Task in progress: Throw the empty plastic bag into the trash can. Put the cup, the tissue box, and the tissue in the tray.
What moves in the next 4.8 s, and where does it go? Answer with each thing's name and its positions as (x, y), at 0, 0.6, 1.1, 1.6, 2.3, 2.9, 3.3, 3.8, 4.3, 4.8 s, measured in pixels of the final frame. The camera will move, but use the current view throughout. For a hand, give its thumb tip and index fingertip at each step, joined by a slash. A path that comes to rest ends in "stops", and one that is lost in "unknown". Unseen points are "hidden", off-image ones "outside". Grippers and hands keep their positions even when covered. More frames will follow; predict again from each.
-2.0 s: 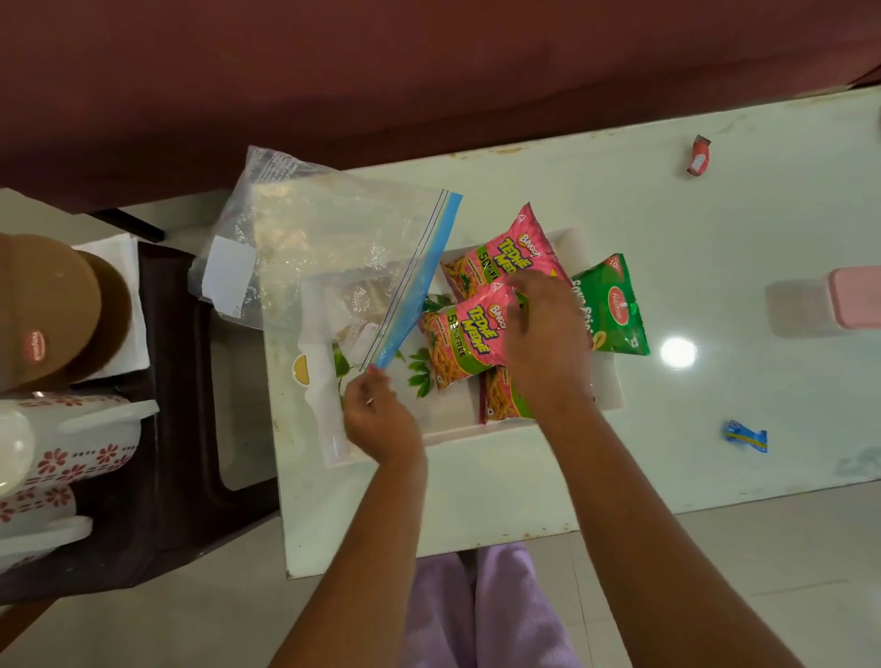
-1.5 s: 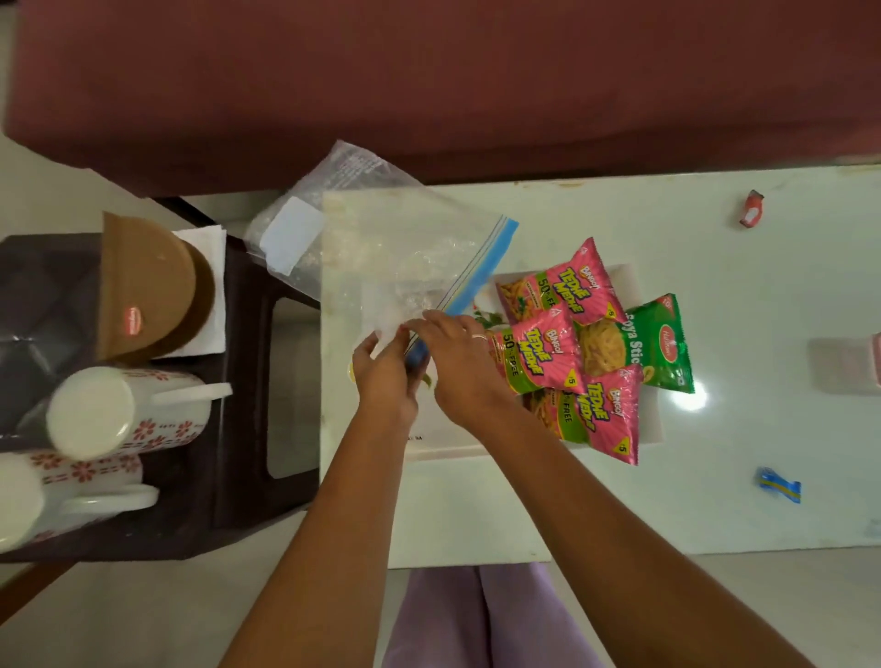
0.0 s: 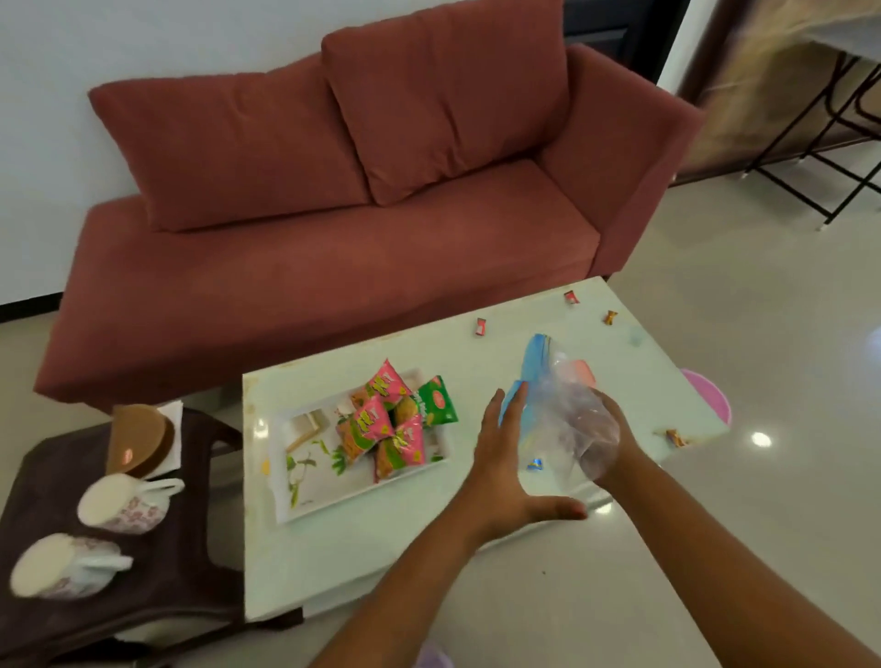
clear zip bag with blue seal: (564, 406) (613, 398) (694, 369) (722, 403) (689, 392) (705, 401) (705, 401) hidden hidden hidden
left hand: (589, 503)/(531, 381) (609, 388)/(621, 388) (715, 342)/(727, 348) (731, 373)/(722, 372) (709, 375)/(700, 375) (662, 358)/(661, 356) (518, 506)/(519, 496) outside (170, 610)/(167, 600) (64, 583)/(18, 595)
right hand: (561, 407)/(553, 389) (642, 400)/(638, 382) (709, 326)/(704, 338) (752, 362)/(745, 384) (717, 396)/(711, 385) (678, 343)/(667, 341) (549, 451)/(540, 452) (369, 573)/(356, 576) (190, 531)/(182, 531) (127, 520)/(114, 484)

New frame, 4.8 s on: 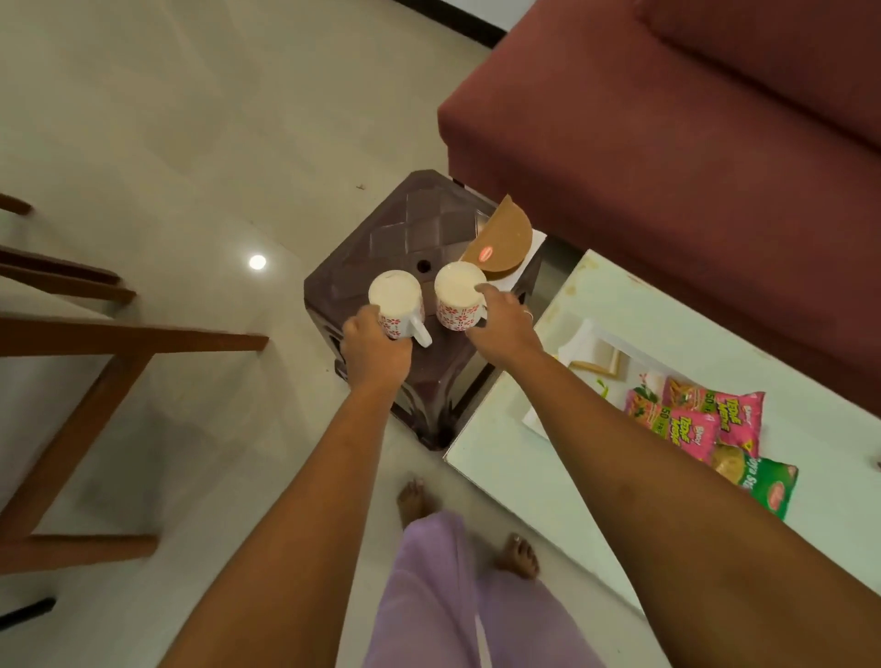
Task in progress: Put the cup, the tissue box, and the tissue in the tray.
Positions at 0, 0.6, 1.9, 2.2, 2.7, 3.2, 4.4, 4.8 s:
white mug with red flowers: (396, 303) (401, 303) (578, 389) (582, 392) (605, 417) (623, 443) stops
white mug with red flowers: (460, 295) (457, 290) (627, 361) (630, 362) (643, 366) stops
brown semicircular tissue holder: (500, 240) (500, 240) (500, 240) (500, 240) (500, 240) (500, 240) (506, 239) (539, 239)
left hand: (408, 339)/(378, 313) (421, 326)/(399, 271) (609, 414)/(576, 362) (612, 414)/(578, 363) (632, 443)/(598, 389) (642, 463)/(612, 409) (490, 250)/(484, 230) (509, 263)/(513, 235)
right hand: (470, 331)/(481, 287) (442, 311)/(452, 260) (627, 383)/(635, 340) (630, 385)/(637, 340) (660, 421)/(688, 395) (650, 453)/(638, 436) (513, 262)/(526, 258) (540, 264)/(547, 260)

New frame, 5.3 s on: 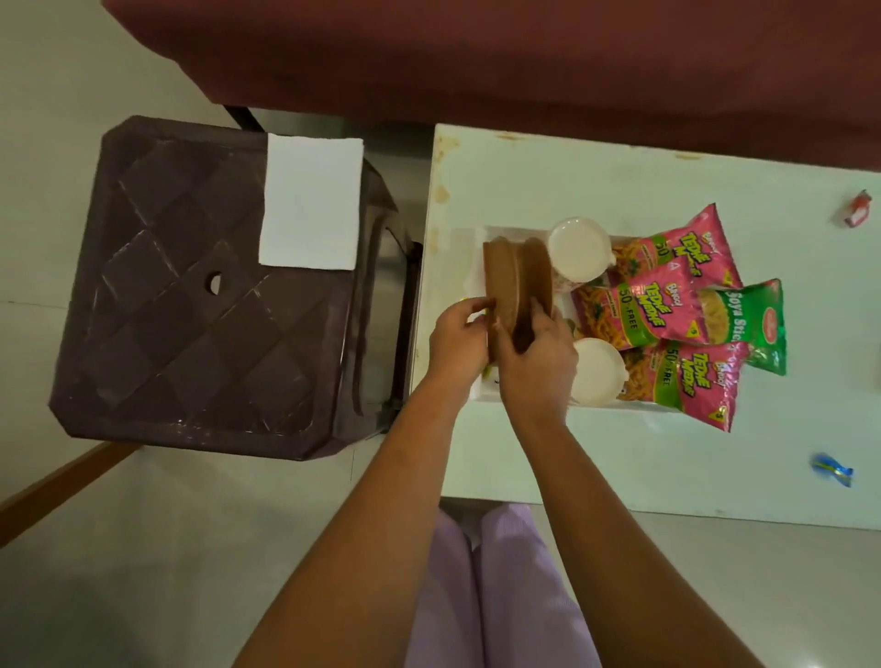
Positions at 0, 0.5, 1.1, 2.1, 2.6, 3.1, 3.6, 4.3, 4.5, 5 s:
brown semicircular tissue holder: (518, 287) (511, 305) (512, 307) (510, 299) stops
white paper tissue: (311, 202) (311, 202) (311, 202) (319, 196) (351, 222) (511, 276) (524, 282) (516, 281) (518, 280) (512, 308)
left hand: (482, 305)/(498, 296) (511, 310)/(501, 303) (505, 304)/(493, 290) (297, 229)/(274, 197) (338, 238)/(306, 210) (490, 290)/(492, 279) (515, 323)/(511, 304) (509, 317)/(506, 309) (517, 315)/(515, 306) (491, 302)/(478, 300)
right hand: (502, 320)/(522, 304) (500, 358)/(521, 318) (508, 346)/(526, 305) (333, 225)/(341, 187) (370, 240)/(375, 203) (519, 321)/(522, 271) (522, 317)/(516, 299) (516, 338)/(519, 310) (529, 324)/(520, 309) (775, 406)/(773, 386)

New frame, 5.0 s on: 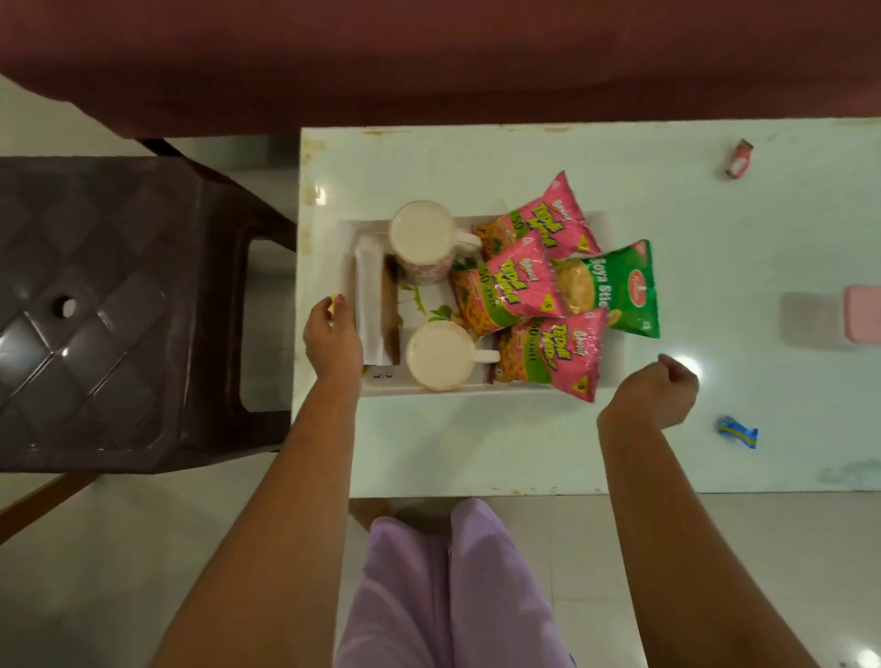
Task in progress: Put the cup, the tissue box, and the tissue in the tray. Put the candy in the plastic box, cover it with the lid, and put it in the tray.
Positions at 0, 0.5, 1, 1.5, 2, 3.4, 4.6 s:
white mug with red flowers: (440, 355) (437, 353) (482, 358) (627, 336) (638, 348) (648, 349) (648, 349)
white mug with red flowers: (424, 240) (425, 241) (472, 236) (626, 217) (639, 232) stops
brown semicircular tissue holder: (377, 303) (375, 305) (417, 304) (560, 282) (575, 290) stops
white paper tissue: (370, 300) (373, 304) (413, 305) (560, 281) (576, 289) stops
white tray with leaf print: (475, 303) (486, 306) (532, 316) (670, 300) stops
pink snack packet: (541, 225) (541, 222) (602, 215) (750, 207) (745, 225) (757, 224) (757, 224)
pink snack packet: (505, 285) (508, 287) (562, 289) (710, 273) (715, 288) (725, 287) (725, 287)
pink snack packet: (553, 351) (553, 348) (608, 360) (751, 345) (748, 357) (763, 353) (763, 353)
green soya sticks packet: (608, 288) (610, 288) (674, 292) (823, 284) (810, 299) stops
small clear plastic box: (843, 317) (843, 317) (843, 317) (843, 317) (843, 317) outside outside
pink plastic lid: (864, 314) (864, 314) (864, 314) (864, 314) (864, 314) outside outside
left hand: (339, 296)/(339, 297) (329, 273)/(349, 281) (355, 264)/(381, 276) (523, 236)/(508, 272) (549, 252)/(569, 280) (545, 316)/(551, 316) outside
right hand: (644, 371)/(645, 350) (616, 334)/(612, 330) (682, 342)/(678, 334) (817, 334)/(809, 328) (801, 351)/(790, 346) outside outside

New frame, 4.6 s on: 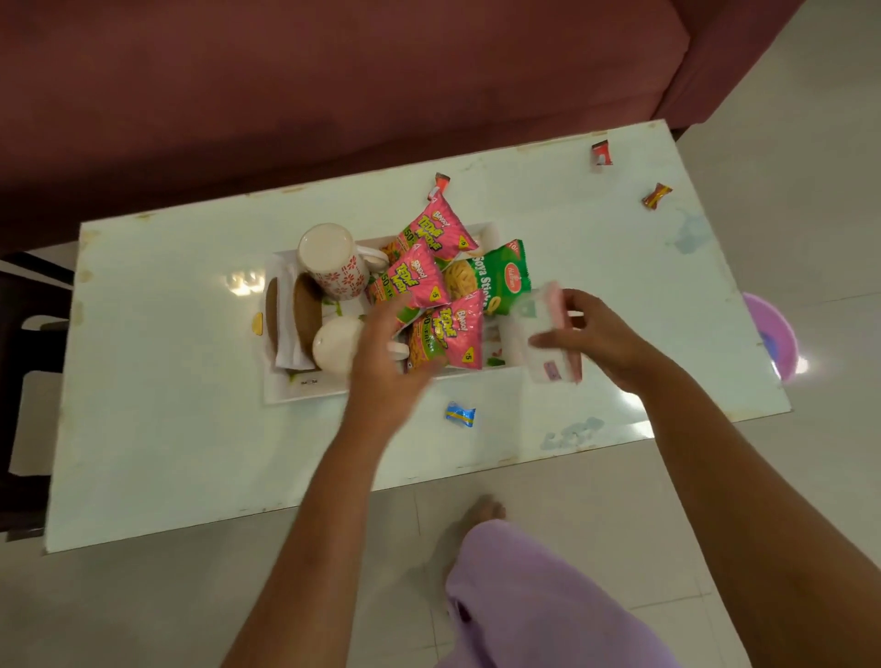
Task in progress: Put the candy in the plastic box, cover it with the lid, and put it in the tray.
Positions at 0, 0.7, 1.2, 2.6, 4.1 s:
small clear plastic box: (542, 333) (595, 312) (578, 320) stops
pink plastic lid: (566, 328) (627, 301) (666, 255) (648, 276) (648, 276)
orange and gold wrapped candy: (694, 410) (694, 410) (694, 410) (678, 392) hidden
left hand: (456, 365)/(424, 294) (644, 334)/(603, 280) (598, 339)/(563, 294) (478, 427)/(468, 406) (609, 280)/(618, 278)
right hand: (528, 348)/(535, 306) (633, 338)/(614, 268) (662, 238)/(650, 248) (673, 394)/(672, 385) (661, 202)/(659, 182)

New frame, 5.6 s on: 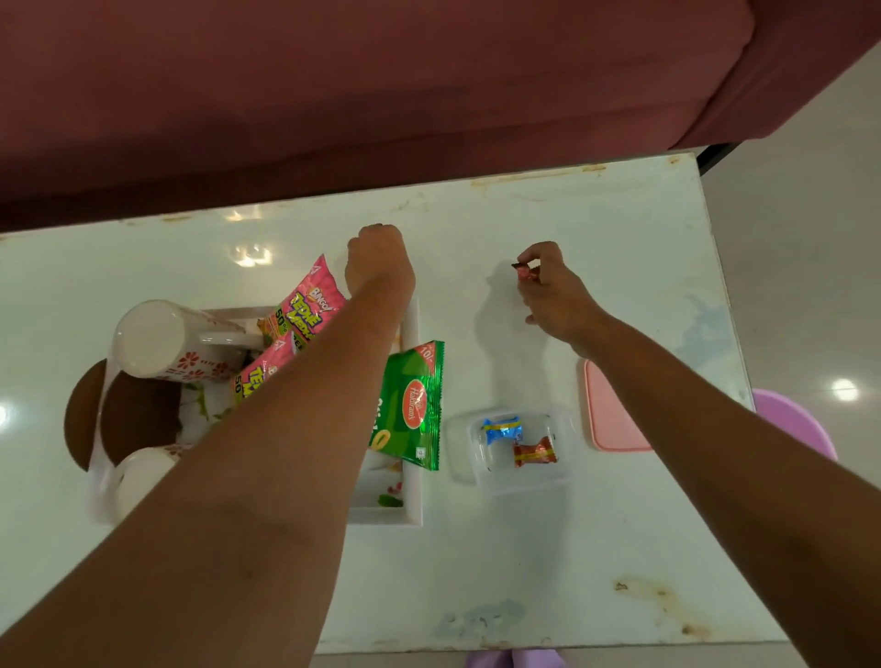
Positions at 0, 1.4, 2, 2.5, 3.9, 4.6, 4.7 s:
pink plastic lid: (615, 409) (615, 409) (624, 399) (602, 382) (527, 432) stops
orange and gold wrapped candy: hidden (588, 438) (535, 440) (535, 440) hidden hidden hidden
red wrapped candy: (527, 271) (548, 431) (553, 427) (553, 427) hidden hidden hidden
left hand: (390, 263)/(386, 244) (498, 474)/(483, 447) (482, 467)/(464, 425) (480, 454)/(471, 424) (488, 433)/(476, 404) (491, 434)/(478, 409) (489, 446)/(473, 421)
right hand: (527, 275)/(520, 262) (573, 440)/(568, 412) (611, 428)/(665, 392) (623, 408)/(624, 374) (580, 402)/(566, 399) (578, 399)/(574, 404) (575, 399)/(574, 404)

